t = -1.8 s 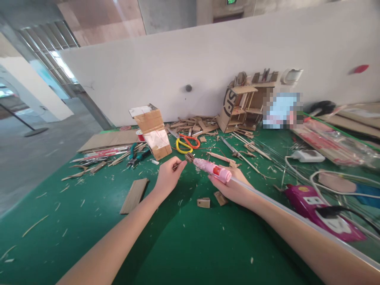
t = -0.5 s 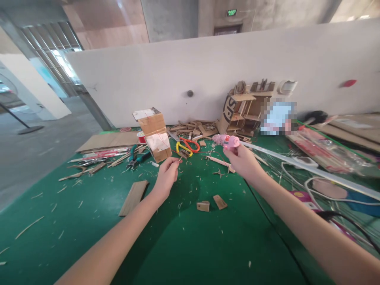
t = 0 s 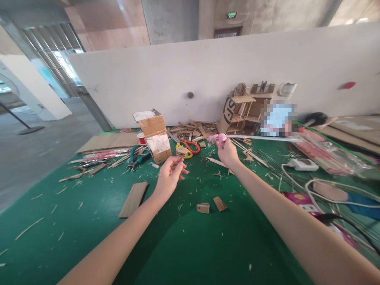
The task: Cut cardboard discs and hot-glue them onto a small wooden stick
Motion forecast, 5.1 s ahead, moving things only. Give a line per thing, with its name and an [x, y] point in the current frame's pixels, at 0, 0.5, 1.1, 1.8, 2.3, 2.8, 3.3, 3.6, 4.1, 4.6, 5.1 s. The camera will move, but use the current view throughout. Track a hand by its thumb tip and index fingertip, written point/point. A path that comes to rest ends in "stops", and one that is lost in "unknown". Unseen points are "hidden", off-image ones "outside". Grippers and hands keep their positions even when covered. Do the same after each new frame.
stack of cardboard discs: [182, 152] [182, 153] [185, 155] [202, 166] [195, 162] [198, 165] [202, 164] [198, 172] [200, 174] stops
short wooden stick: [181, 159] [182, 161] [184, 168] [198, 181] [195, 176] [197, 172] [208, 167] [194, 169] [195, 173] hidden hidden
left hand: [184, 162]/[183, 162] [187, 165]/[183, 164] [189, 164]/[187, 167] [204, 177]/[203, 183] [197, 170]/[197, 176] [203, 175]/[204, 179] [188, 169]/[189, 164] [192, 168]/[194, 169] [195, 171]/[194, 176] [195, 172]/[194, 177] [196, 174]/[192, 180]
right hand: [219, 143]/[220, 143] [220, 147]/[223, 144] [212, 164]/[212, 157] [208, 172]/[202, 162] [203, 171]/[204, 169] [199, 170]/[198, 176] [208, 168]/[212, 177] [205, 175]/[208, 183] [206, 177]/[211, 184] [208, 179]/[209, 184] [211, 180]/[208, 185]

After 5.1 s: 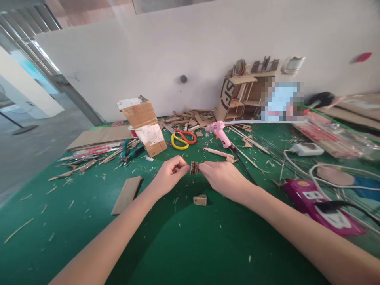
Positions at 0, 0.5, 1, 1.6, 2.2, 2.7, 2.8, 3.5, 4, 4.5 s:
stack of cardboard discs: [194, 168] [194, 169] [194, 171] [194, 169] [191, 172] [192, 176] [193, 177] [190, 178] [190, 177] [180, 161]
left hand: [190, 165]/[187, 172] [191, 167]/[192, 163] [192, 168]/[195, 165] [179, 154]/[177, 155] [188, 174]/[191, 153] [189, 177]/[195, 155] [190, 177]/[195, 156] [189, 177]/[195, 156] [188, 177]/[194, 156] [180, 165]/[183, 145]
right hand: [208, 171]/[204, 176] [209, 172]/[206, 177] [204, 173]/[203, 177] [209, 172]/[208, 177] [201, 176]/[203, 182] [202, 179]/[204, 187] [202, 180]/[205, 187] [201, 179]/[201, 188] [200, 180]/[203, 189] [211, 171]/[205, 169]

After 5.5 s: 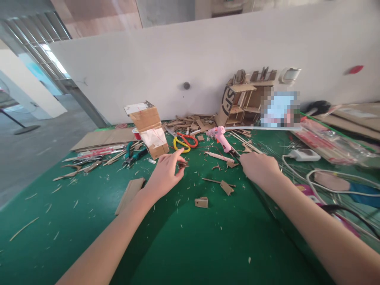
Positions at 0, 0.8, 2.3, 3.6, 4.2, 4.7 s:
long wooden stick: [239, 154] hidden [206, 159] [187, 143] [186, 141] [193, 146]
left hand: [181, 168]/[186, 150] [174, 166]/[187, 151] [179, 165]/[182, 161] [170, 160]/[170, 161] [170, 160]/[169, 160] [174, 163]/[174, 162]

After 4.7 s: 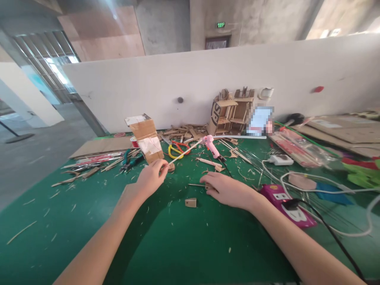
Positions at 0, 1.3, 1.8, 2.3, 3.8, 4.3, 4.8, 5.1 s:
short wooden stick: [198, 185] [198, 174] stops
long wooden stick: [184, 153] [186, 164] [180, 181] [180, 182] [184, 179] stops
teal-handled cutting pliers: [129, 162] [129, 162] [132, 161] [130, 158] [118, 143] [114, 139] [171, 162] [190, 167]
small cardboard tab: [208, 188] [208, 170] [208, 170] [208, 170] hidden hidden hidden hidden
left hand: [167, 168]/[167, 168] [130, 155]/[126, 154] [139, 162]/[128, 159] [132, 160]/[128, 160] [117, 148]/[121, 148] [117, 141]/[117, 142] [166, 178]/[168, 170] [181, 177]/[184, 174]
right hand: [208, 188]/[201, 185] [210, 167]/[205, 161] [198, 185]/[195, 180] [198, 187]/[194, 181] [164, 165]/[157, 149] [163, 167]/[154, 150] [200, 165]/[188, 144] [204, 174]/[193, 170]

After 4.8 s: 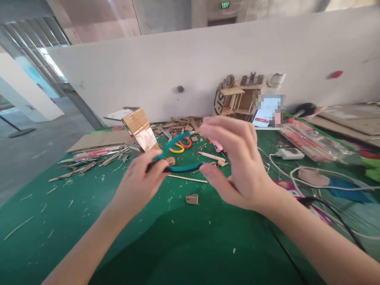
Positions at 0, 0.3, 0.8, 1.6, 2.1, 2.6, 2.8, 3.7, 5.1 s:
long wooden stick: [187, 178] [187, 178] [187, 178] [173, 148] [182, 145] [194, 146] [198, 146] [190, 151] [196, 149]
teal-handled cutting pliers: [169, 157] [191, 162] [201, 168] [204, 161] [196, 168] [200, 164] [202, 162] [200, 165] [199, 167]
left hand: [164, 174]/[167, 166] [182, 173]/[185, 169] [187, 170]/[196, 158] [161, 168]/[164, 171] [174, 169]/[175, 176] [178, 168]/[181, 172] [180, 165]/[184, 164] [177, 170]/[178, 170] [176, 172]/[174, 184]
right hand: [204, 161]/[189, 136] [207, 170]/[195, 165] [210, 173]/[205, 151] [202, 169]/[199, 169] [196, 175]/[192, 170] [198, 171]/[194, 164] [202, 170]/[196, 168] [193, 171]/[201, 175] [194, 173]/[202, 177]

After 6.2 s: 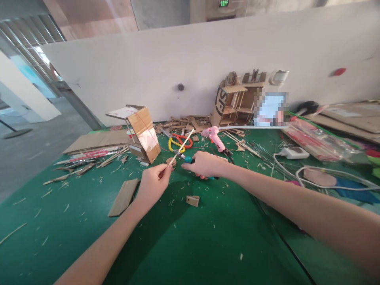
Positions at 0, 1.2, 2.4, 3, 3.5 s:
long wooden stick: [182, 146] [181, 148] [178, 145] [175, 141] [178, 148]
left hand: [171, 167]/[171, 174] [168, 166]/[164, 180] [163, 166]/[163, 169] [159, 164]/[161, 159] [163, 168]/[165, 160]
right hand: [182, 165]/[197, 175] [177, 170]/[194, 177] [183, 170]/[188, 168] [186, 170]/[186, 172] [190, 174]/[197, 173]

